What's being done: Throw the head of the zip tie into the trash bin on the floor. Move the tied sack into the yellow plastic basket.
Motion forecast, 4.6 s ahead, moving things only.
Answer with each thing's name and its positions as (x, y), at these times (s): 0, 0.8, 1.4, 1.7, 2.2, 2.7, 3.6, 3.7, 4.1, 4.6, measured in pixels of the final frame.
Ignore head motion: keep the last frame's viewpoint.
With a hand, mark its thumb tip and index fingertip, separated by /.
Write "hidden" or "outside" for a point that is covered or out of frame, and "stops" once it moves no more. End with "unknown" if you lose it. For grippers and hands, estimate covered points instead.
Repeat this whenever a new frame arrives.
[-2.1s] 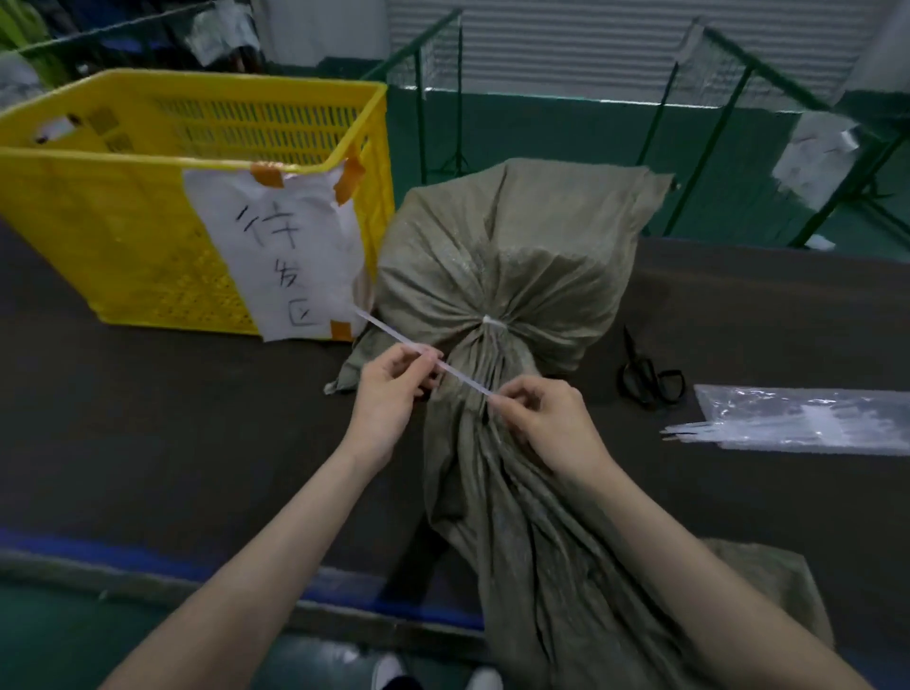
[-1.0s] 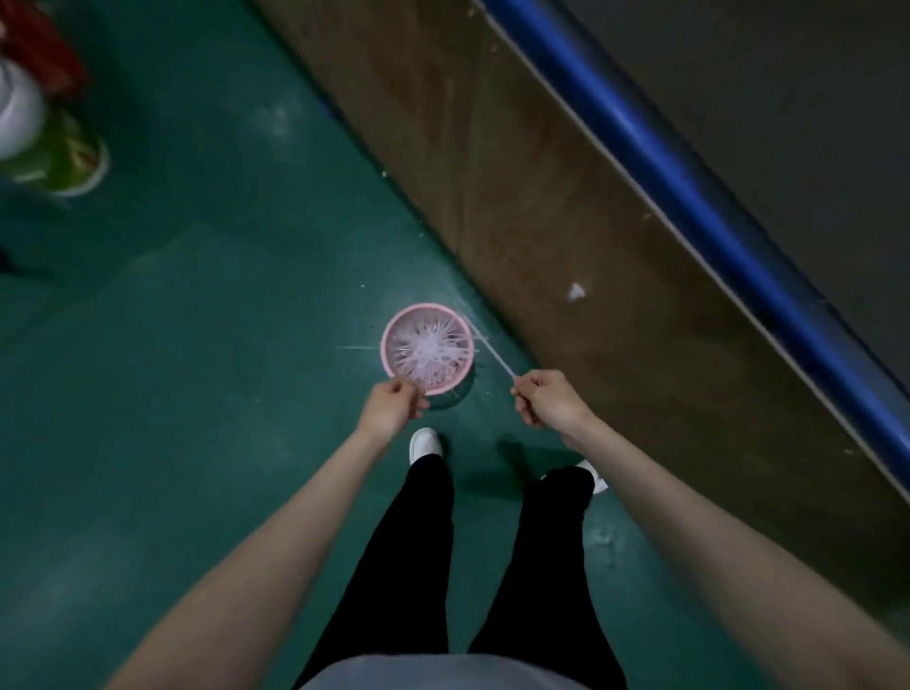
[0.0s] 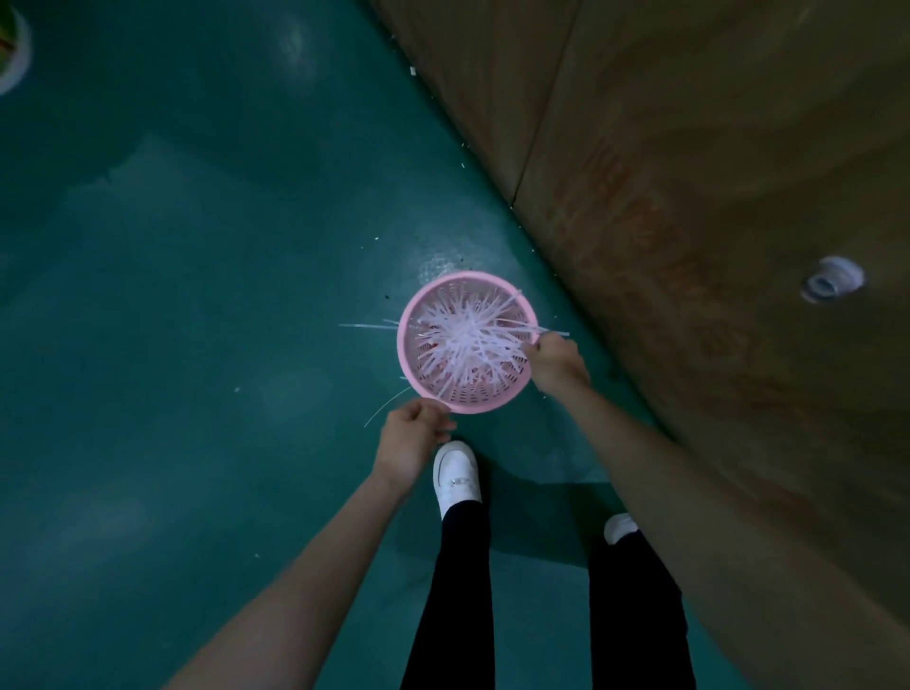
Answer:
left hand: (433, 409)/(447, 414) (791, 420)/(909, 447) unknown
right hand: (527, 340)/(531, 351) outside unknown

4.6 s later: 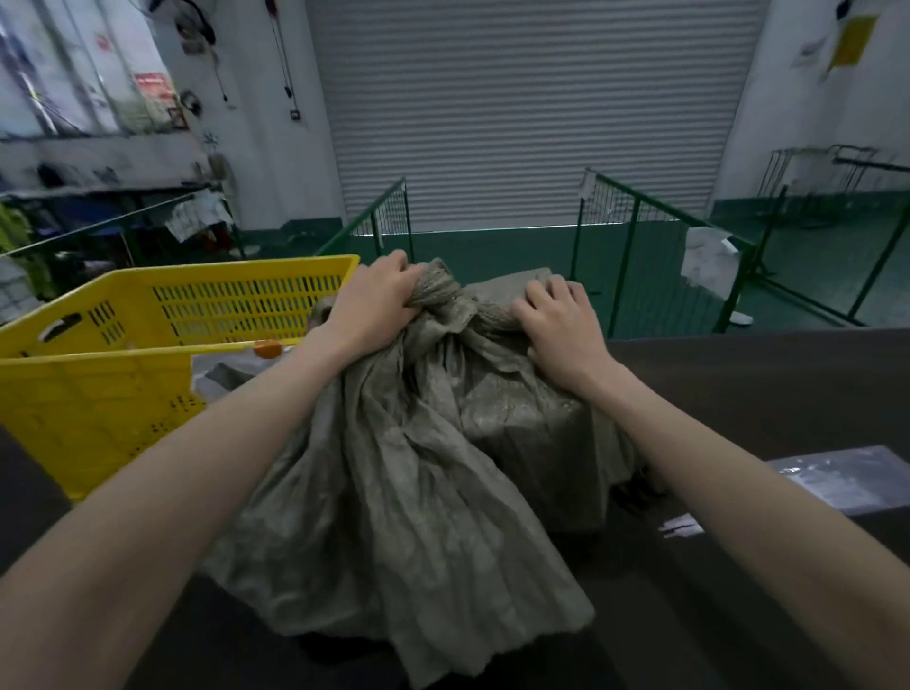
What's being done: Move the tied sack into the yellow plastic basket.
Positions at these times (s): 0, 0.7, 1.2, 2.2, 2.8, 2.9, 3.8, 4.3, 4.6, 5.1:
tied gray-green woven sack: (448, 398) (463, 448) (473, 458) (504, 373) (420, 173) (363, 151) (96, 263) (144, 322) (166, 334) (135, 335)
left hand: (420, 301)/(421, 275) (428, 438)/(386, 366) (440, 450)/(405, 367) (446, 299)/(445, 267) (303, 94)/(297, 14) (215, 46)/outside outside (65, 264)/(81, 236) (103, 321)/(119, 294) (110, 331)/(99, 276)
right hand: (547, 341)/(532, 316) (501, 351)/(522, 340) (527, 404)/(520, 347) (600, 320)/(624, 280) (554, 87)/(568, 37) (485, 49)/outside (177, 186)/(172, 153) (240, 274)/(232, 260) (242, 322)/(245, 296) (156, 319)/(151, 283)

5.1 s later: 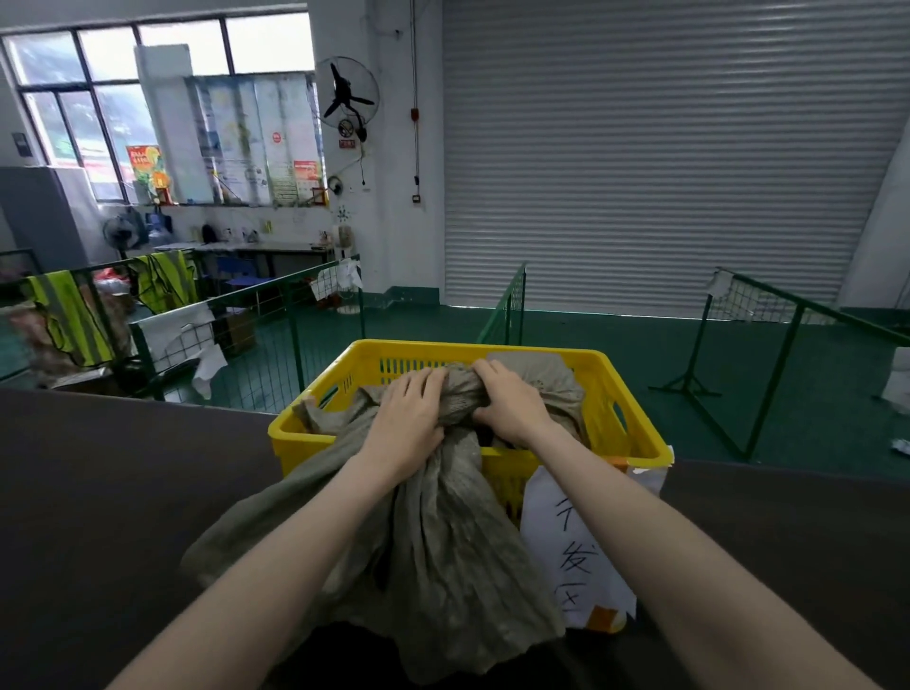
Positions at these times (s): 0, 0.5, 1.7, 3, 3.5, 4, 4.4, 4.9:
tied gray-green woven sack: (448, 427) (465, 420) (457, 378) (448, 404) (455, 403) (451, 409) (453, 409) (460, 408)
left hand: (442, 423)/(441, 365) (439, 487)/(397, 420) (401, 357)/(406, 310) (403, 407)/(396, 422) (421, 349)/(361, 349) (366, 410)/(362, 393) (388, 416)/(379, 400) (425, 418)/(421, 422)
right hand: (473, 412)/(470, 374) (508, 388)/(508, 382) (508, 408)/(517, 393) (492, 443)/(494, 440) (496, 441)/(499, 444) (501, 439)/(506, 447) (503, 440)/(508, 447) (509, 440)/(536, 453)

